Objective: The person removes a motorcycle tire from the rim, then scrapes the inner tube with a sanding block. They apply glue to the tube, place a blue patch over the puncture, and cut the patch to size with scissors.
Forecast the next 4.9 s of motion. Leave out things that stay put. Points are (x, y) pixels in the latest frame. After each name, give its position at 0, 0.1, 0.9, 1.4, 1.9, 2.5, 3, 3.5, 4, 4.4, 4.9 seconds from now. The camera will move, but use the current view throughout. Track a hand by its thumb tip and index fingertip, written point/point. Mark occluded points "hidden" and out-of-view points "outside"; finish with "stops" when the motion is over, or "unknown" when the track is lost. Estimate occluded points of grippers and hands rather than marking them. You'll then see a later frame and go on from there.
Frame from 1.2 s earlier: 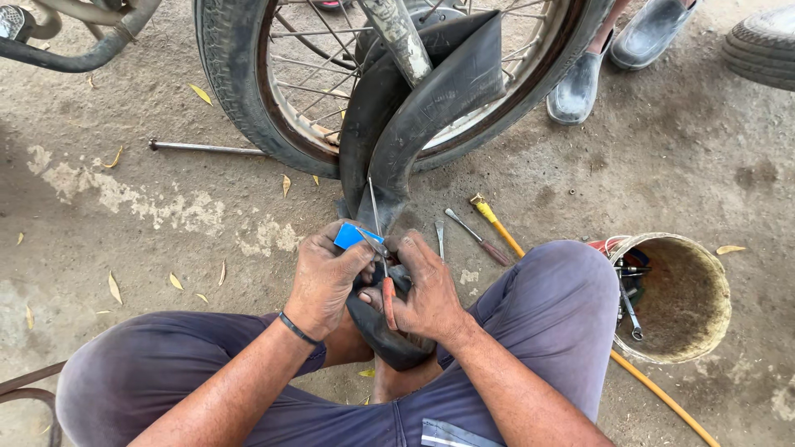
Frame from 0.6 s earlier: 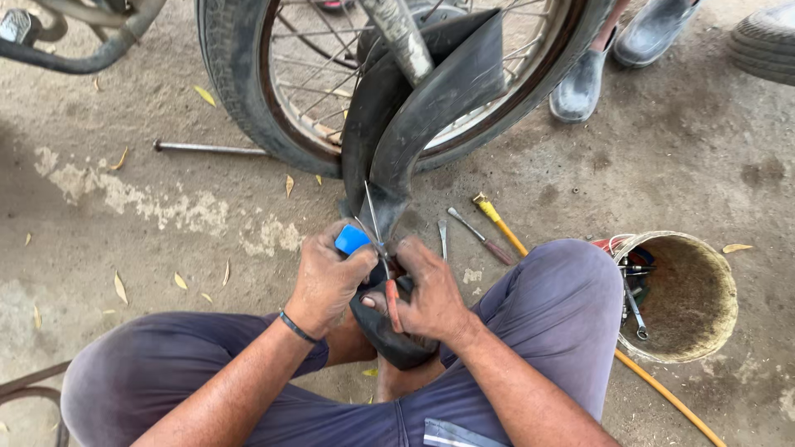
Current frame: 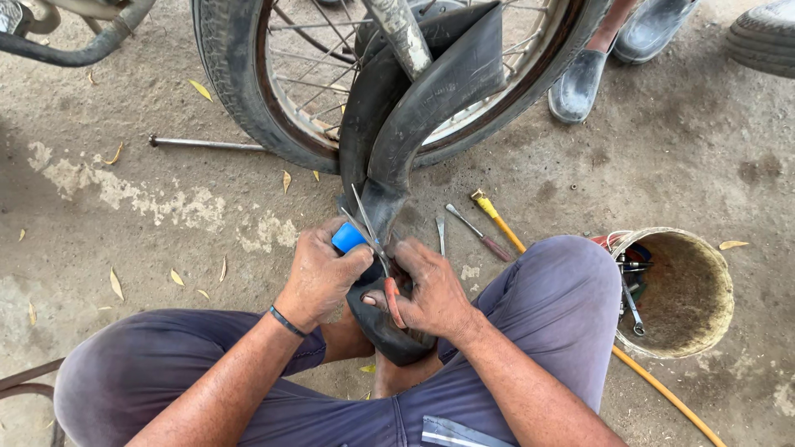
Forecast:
blue tire patch: (349, 238) (348, 241) (357, 225) (368, 243) (367, 260) (358, 234) (365, 235) (348, 216) (357, 236) stops
red-handled scissors: (384, 262) (384, 264) (420, 232) (387, 254) (394, 263) (397, 258) (415, 238) (400, 251) (390, 256) (391, 265) (393, 259)
left hand: (367, 252)/(370, 249) (366, 254)/(372, 244) (363, 229)/(363, 212) (370, 236)/(372, 235) (376, 249)/(378, 250) (364, 236)/(368, 234) (368, 236)/(369, 230) (360, 223)/(355, 212) (373, 241)/(377, 242) (373, 252)/(374, 254) (371, 246)/(372, 246)
right hand: (365, 303)/(386, 262) (370, 301)/(387, 258) (397, 257)/(410, 234) (363, 290)/(384, 241) (381, 304)/(392, 255) (379, 294)/(397, 250) (388, 270)/(401, 234) (379, 288)/(390, 241) (370, 289)/(387, 244) (376, 303)/(395, 262) (376, 292)/(392, 259)

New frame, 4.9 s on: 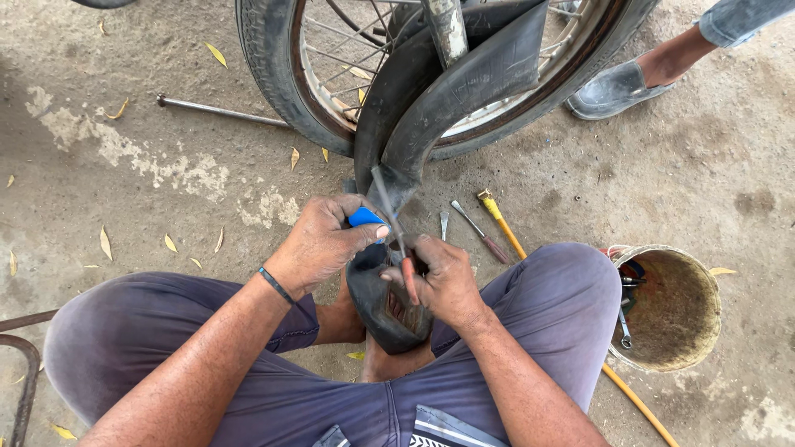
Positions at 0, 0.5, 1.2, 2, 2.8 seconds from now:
blue tire patch: (366, 220) (378, 214) (379, 214) (374, 222) (376, 236)
red-handled scissors: (402, 246) (422, 229) (399, 242) (398, 249) (397, 255)
left hand: (386, 230)/(386, 230) (385, 216)/(374, 215) (382, 212)/(385, 215) (384, 228)/(389, 226) (379, 242)/(384, 239)
right hand: (383, 277)/(401, 247) (396, 256)/(417, 236) (377, 272)/(402, 230) (372, 282)/(397, 246) (378, 294)/(397, 250)

